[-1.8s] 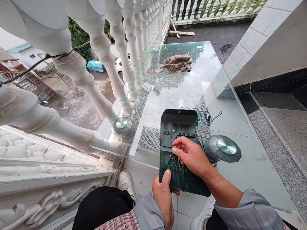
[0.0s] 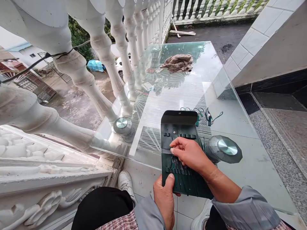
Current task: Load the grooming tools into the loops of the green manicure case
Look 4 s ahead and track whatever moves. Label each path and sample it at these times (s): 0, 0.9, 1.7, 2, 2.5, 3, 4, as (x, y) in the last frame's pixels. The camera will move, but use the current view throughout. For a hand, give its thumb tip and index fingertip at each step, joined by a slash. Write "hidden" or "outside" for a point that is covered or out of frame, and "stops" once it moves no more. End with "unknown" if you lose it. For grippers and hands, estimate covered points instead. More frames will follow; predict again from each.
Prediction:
slim green-handled manicure pick: (172, 160) (177, 166) (181, 169) (192, 178) (188, 186) (189, 183) (189, 181)
left hand: (173, 172)/(175, 183) (168, 174)/(175, 180) (182, 178)/(185, 176) (178, 178)/(184, 176) (183, 181)/(188, 179) (188, 183)/(194, 181) (193, 189)/(193, 176)
right hand: (171, 151)/(171, 149) (178, 155)/(181, 155) (180, 172)/(184, 175) (196, 181)/(189, 178) (194, 194)/(191, 196) (198, 193)/(189, 192) (197, 191)/(189, 183)

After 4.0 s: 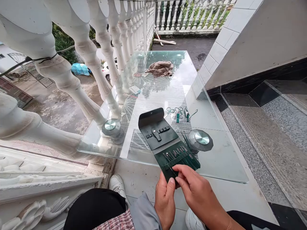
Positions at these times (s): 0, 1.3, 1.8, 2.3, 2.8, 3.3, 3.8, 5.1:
green manicure case: (166, 146) (160, 151) (160, 151) (160, 151) (160, 151) (159, 149) stops
left hand: (174, 176)/(175, 166) (163, 168)/(167, 178) unknown
right hand: (177, 177)/(172, 172) (182, 183)/(174, 181) (183, 181)/(179, 178) (183, 182)/(177, 181) (187, 165)/(184, 167) (181, 181)/(170, 171) (191, 171)/(184, 163) (192, 171)/(183, 164)

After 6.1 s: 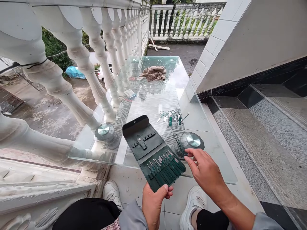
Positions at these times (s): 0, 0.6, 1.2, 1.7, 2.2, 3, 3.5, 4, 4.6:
green manicure case: (153, 153) (151, 150) (147, 152) (146, 152) (146, 152) (146, 152) (146, 153) (149, 153) (152, 153)
flat green tweezers: (178, 142) (173, 134) (150, 147) (144, 156) (143, 163) hidden hidden hidden hidden
left hand: (168, 184)/(165, 182) (162, 183)/(161, 179) (160, 179)/(160, 179) (160, 181)/(160, 180) (161, 180)/(161, 181) (163, 182)/(164, 181) (163, 182)/(162, 179) (149, 174)/(163, 178) (159, 182)/(163, 187)
right hand: (186, 157)/(185, 154) (177, 139)/(179, 141) (147, 153)/(149, 140) (143, 152)/(142, 147) (142, 154)/(140, 155) (145, 165)/(144, 168) (150, 150)/(146, 150) (164, 166)/(167, 171) (171, 190)/(171, 201)

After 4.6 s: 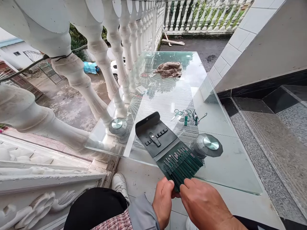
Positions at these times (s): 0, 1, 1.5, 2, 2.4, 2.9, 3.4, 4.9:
left hand: (174, 180)/(177, 186) (178, 182)/(175, 190) (176, 178)/(182, 183) (153, 178)/(149, 170) (210, 199)/(205, 168) (191, 179)/(185, 150) (196, 179)/(184, 150) (195, 172)/(185, 149)
right hand: (186, 190)/(186, 200) (185, 184)/(188, 194) (192, 163)/(190, 163) (192, 153)/(190, 154) (221, 119)/(223, 113) (211, 115)/(205, 112) (202, 116)/(199, 115) (202, 116)/(203, 118)

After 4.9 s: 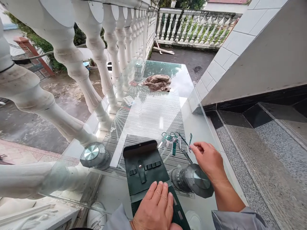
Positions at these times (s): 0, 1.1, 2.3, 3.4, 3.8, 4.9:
green cuticle nippers: (188, 143) (153, 176) (178, 162) (163, 156) (165, 158) (166, 159)
left hand: outside/(173, 196) (158, 184)/(151, 162) (179, 214)/(173, 191) (178, 212)/(169, 187) (177, 211)/(170, 187) (173, 208)/(174, 199)
right hand: (193, 146)/(193, 147) (161, 184)/(164, 190) (181, 155)/(180, 152) (169, 157)/(171, 150) (171, 164)/(174, 152) (164, 149)/(167, 149)

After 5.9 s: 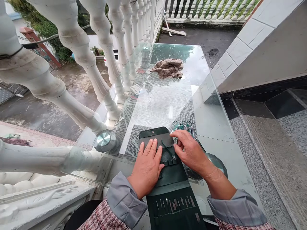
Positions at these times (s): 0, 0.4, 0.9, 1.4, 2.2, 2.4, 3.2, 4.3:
green manicure case: (167, 184) (167, 184) (167, 183) (167, 184) (168, 185) (169, 186) (169, 186) (170, 190)
green cuticle nippers: (171, 153) (172, 154) (176, 143) (184, 180) (177, 167) (179, 168) (177, 165) (179, 168)
green and silver nail clipper: hidden hidden hidden (200, 145) (200, 145) (200, 145) (200, 145) (209, 153)
right hand: (178, 144)/(170, 137) (177, 143)/(174, 138) (186, 139)/(187, 136) (209, 207)/(198, 205) (192, 182)/(187, 178) (178, 184)/(187, 168) (179, 178)/(182, 166) (210, 160)/(205, 150)

